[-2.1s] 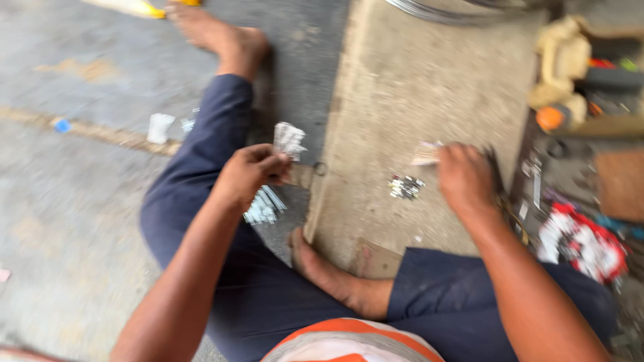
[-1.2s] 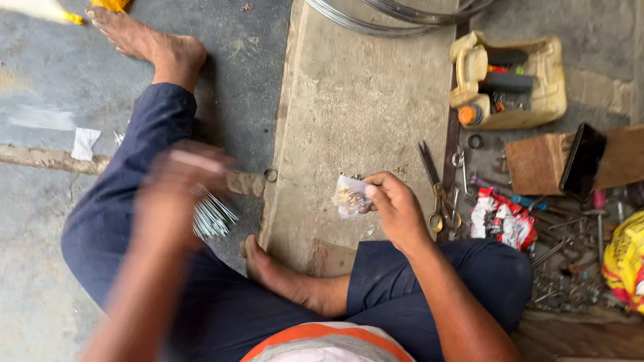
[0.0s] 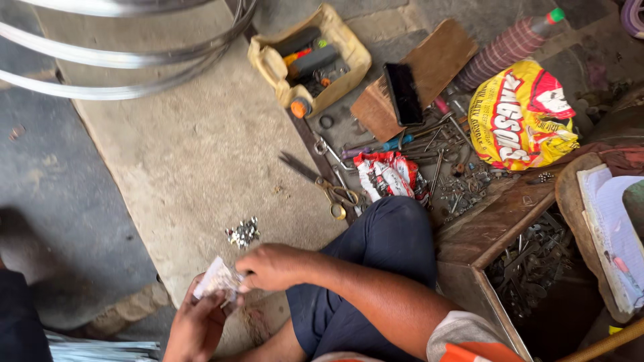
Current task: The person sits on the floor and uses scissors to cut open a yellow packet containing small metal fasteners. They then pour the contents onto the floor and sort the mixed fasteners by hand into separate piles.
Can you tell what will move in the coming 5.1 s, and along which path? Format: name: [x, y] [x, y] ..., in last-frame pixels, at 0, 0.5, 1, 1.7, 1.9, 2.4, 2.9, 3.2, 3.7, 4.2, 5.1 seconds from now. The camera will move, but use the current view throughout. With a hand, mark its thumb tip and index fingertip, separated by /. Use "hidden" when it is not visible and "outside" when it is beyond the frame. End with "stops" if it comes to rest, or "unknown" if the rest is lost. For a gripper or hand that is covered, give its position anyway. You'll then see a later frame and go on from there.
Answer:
small clear packet of brass fasteners: [219, 282] [225, 293] [222, 283] [215, 285] [213, 296] [207, 300] [201, 294] [206, 287] [177, 302] [172, 309] [177, 313]
brass-handled scissors: [322, 184] [322, 184] [322, 184] [322, 184] [322, 184] [309, 182] [318, 177] [307, 175] [226, 284] [216, 284] [190, 294]
left hand: [216, 294]/[215, 273] [212, 288]/[219, 277] [207, 281]/[214, 271] [190, 289]/[203, 283] [178, 288]/[208, 287] [210, 294]/[204, 287] [192, 291]/[193, 283] [201, 284]/[200, 282] [174, 293]/[175, 291] [169, 301]/[169, 296] [177, 307]/[175, 298]
right hand: [244, 290]/[250, 277] [229, 275]/[236, 268] [227, 254]/[232, 258] [230, 274]/[225, 259] [230, 283]/[223, 281] [306, 202]/[300, 182] [332, 200]/[332, 183] [312, 203]/[313, 184] [244, 329]/[232, 275] [231, 323]/[225, 276] [218, 317]/[207, 275]

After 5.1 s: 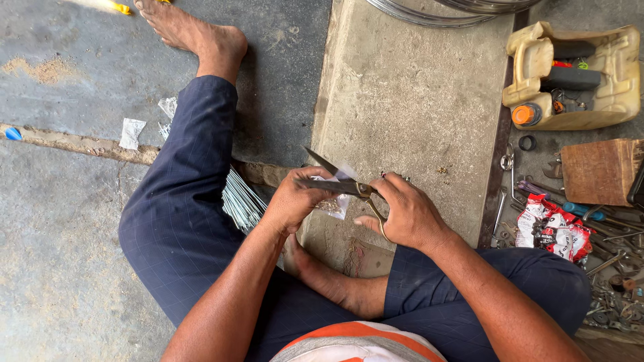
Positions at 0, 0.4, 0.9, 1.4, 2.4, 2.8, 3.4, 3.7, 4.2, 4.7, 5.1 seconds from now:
small clear packet of brass fasteners: [332, 196] [329, 188] [341, 187] [335, 189] [354, 221] [329, 193] [300, 163] [314, 167] stops
brass-handled scissors: [360, 190] [418, 149] [503, 163] [519, 172] [519, 188] stops
pile of small silver washers: [390, 179] [390, 179] [390, 179] [390, 179] [390, 179] [390, 179] [390, 179] [385, 182] [385, 184] [382, 184] [376, 186]
small triangular plastic scrap: [346, 171] [326, 146] [301, 113] stops
left hand: [336, 192]/[338, 184] [333, 176]/[335, 173] [344, 181]/[347, 172] [340, 188]/[341, 181] [356, 233]/[356, 217] [335, 198]/[330, 185] [308, 163]/[302, 151] [320, 167]/[316, 157] [320, 170]/[316, 161] stops
right hand: [360, 223]/[372, 186] [396, 177]/[421, 168] [470, 191]/[506, 180] [491, 197]/[506, 204] [374, 210]/[377, 209] [400, 235]/[395, 224] [366, 194]/[366, 177] [379, 196]/[385, 177] [402, 190]/[402, 187] [398, 188]/[397, 182] [382, 194]/[384, 172]

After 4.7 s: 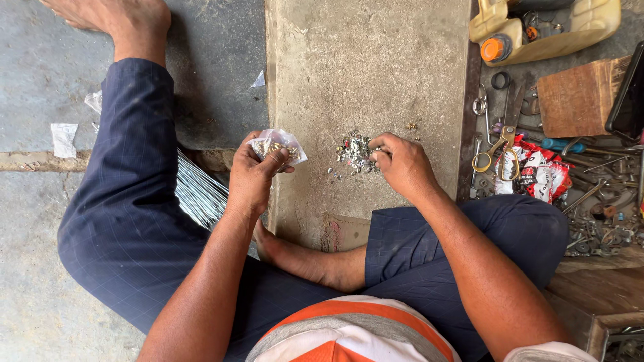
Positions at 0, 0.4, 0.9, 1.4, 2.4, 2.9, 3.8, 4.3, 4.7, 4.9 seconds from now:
right hand: [376, 154]/[375, 147] [360, 161]/[360, 136] [376, 159]/[378, 153] [375, 150]/[379, 144] [378, 156]/[379, 142] [366, 167]/[369, 158] [367, 156]/[364, 144] [362, 168]/[356, 161] [372, 149]/[369, 144] [359, 153]/[361, 148]

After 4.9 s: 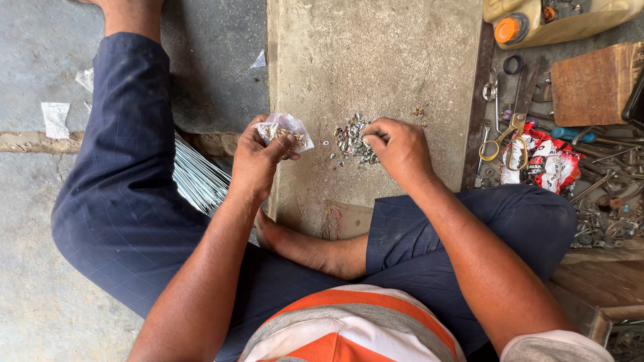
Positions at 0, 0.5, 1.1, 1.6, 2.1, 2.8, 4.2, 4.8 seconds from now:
pile of small silver washers: [357, 139] [354, 141] [360, 137] [363, 137] [362, 135] [363, 138] [356, 148] [353, 151]
right hand: [366, 138]/[368, 133] [371, 145]/[366, 135] [374, 155]/[379, 146] [394, 135]/[384, 129] [377, 154]/[385, 131] [392, 135]/[383, 132] [363, 177]/[349, 158] [371, 144]/[365, 137]

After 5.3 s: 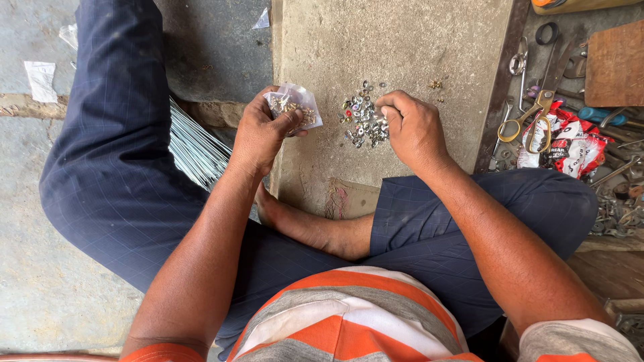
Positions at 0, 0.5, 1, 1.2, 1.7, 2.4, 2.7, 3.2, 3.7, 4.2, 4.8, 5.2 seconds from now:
right hand: [383, 108]/[380, 106] [369, 144]/[395, 101] [371, 128]/[376, 123] [384, 119]/[379, 118] [390, 116]/[387, 107] [382, 126]/[385, 116] [381, 141]/[374, 127] [399, 121]/[392, 116] [372, 131]/[372, 117] [392, 118]/[393, 115] [388, 132]/[400, 108] [379, 133]/[383, 125]

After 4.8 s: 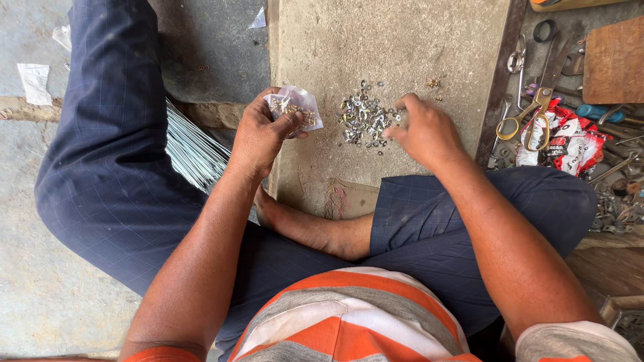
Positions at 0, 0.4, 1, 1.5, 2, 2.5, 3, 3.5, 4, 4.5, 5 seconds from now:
right hand: [386, 131]/[399, 107] [378, 132]/[382, 124] [411, 108]/[403, 101] [411, 117]/[403, 110] [406, 125]/[407, 123] [410, 118]/[403, 115] [428, 110]/[419, 105] [399, 127]/[384, 118] [400, 127]/[382, 115] [388, 130]/[388, 122] [392, 128]/[397, 127]

